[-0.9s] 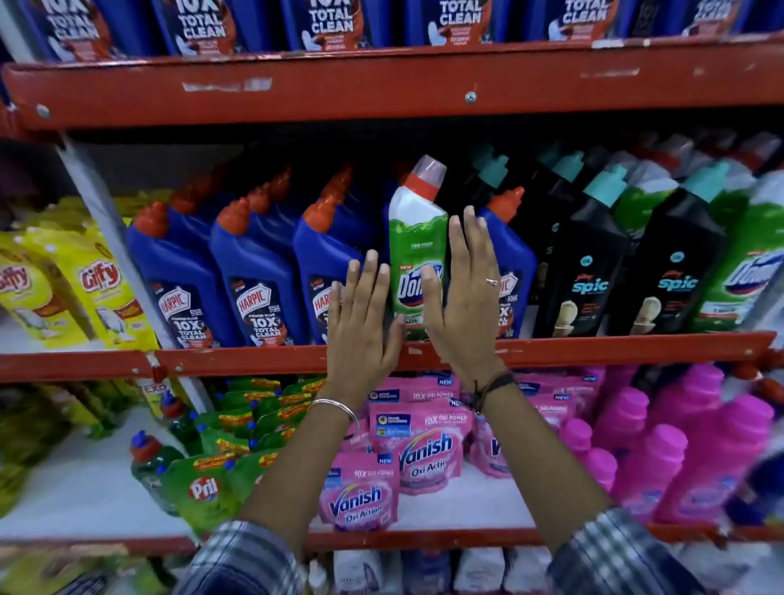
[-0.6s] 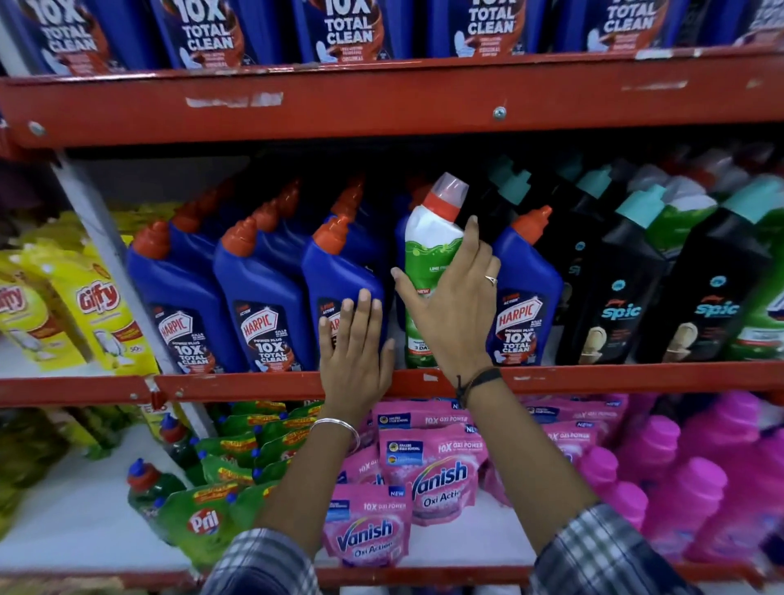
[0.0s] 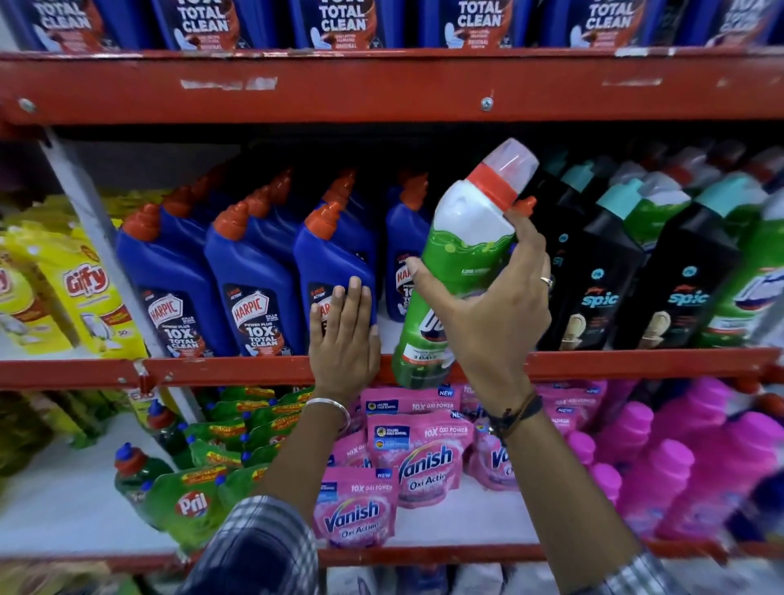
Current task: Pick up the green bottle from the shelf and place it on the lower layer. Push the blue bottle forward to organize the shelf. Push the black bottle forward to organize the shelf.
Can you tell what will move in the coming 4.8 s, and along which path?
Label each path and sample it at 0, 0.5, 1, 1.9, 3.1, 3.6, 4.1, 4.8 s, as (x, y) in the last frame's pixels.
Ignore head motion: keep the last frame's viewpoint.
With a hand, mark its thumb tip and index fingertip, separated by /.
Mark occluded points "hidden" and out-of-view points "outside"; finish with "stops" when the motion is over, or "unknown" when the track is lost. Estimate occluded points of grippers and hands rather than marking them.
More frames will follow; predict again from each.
green Domex bottle: (461, 270) (485, 434) (472, 469) (475, 481) stops
blue Harpic bottle: (524, 280) (524, 280) (524, 280) (506, 279) (429, 287) stops
black Spic bottle: (686, 272) (686, 272) (686, 272) (686, 272) (686, 272) (682, 271) (718, 279) (530, 255)
right hand: (414, 253)/(507, 215) (453, 434)/(509, 397) (447, 468)/(495, 438) (457, 313)/(540, 293) (447, 327)/(505, 309) (633, 295)/(723, 288) (651, 293)/(755, 286) (481, 277)/(567, 253)

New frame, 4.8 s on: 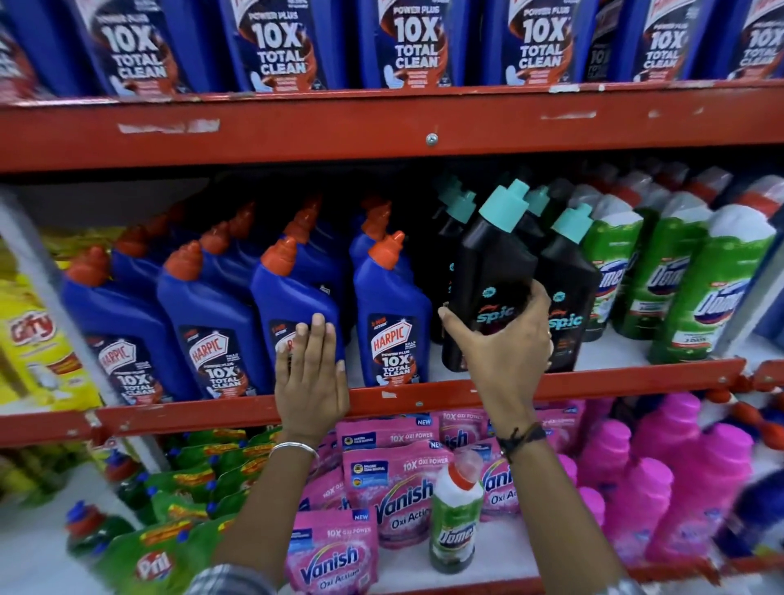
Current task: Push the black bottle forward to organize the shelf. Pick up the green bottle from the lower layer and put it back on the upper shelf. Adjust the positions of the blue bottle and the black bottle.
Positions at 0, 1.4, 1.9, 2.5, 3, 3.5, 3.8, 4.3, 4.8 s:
green Domex bottle: (456, 515) (455, 508) (496, 477) (675, 282) (646, 276) (647, 278) (657, 284) stops
black Spic bottle: (490, 282) (475, 302) stops
left hand: (336, 357)/(322, 318) (333, 354)/(319, 318) (334, 355)/(318, 318) (333, 357)/(318, 321) (333, 357)/(319, 320) (335, 359)/(321, 319) (364, 263)/(354, 238) (395, 258)/(384, 232) (393, 264)/(368, 231)
right hand: (443, 307)/(526, 278) (427, 526)/(474, 497) (470, 498)/(512, 470) (631, 298)/(715, 275) (612, 287)/(684, 268) (617, 291)/(681, 280) (534, 238)/(557, 212) (468, 221)/(475, 209) (475, 225)/(492, 217)

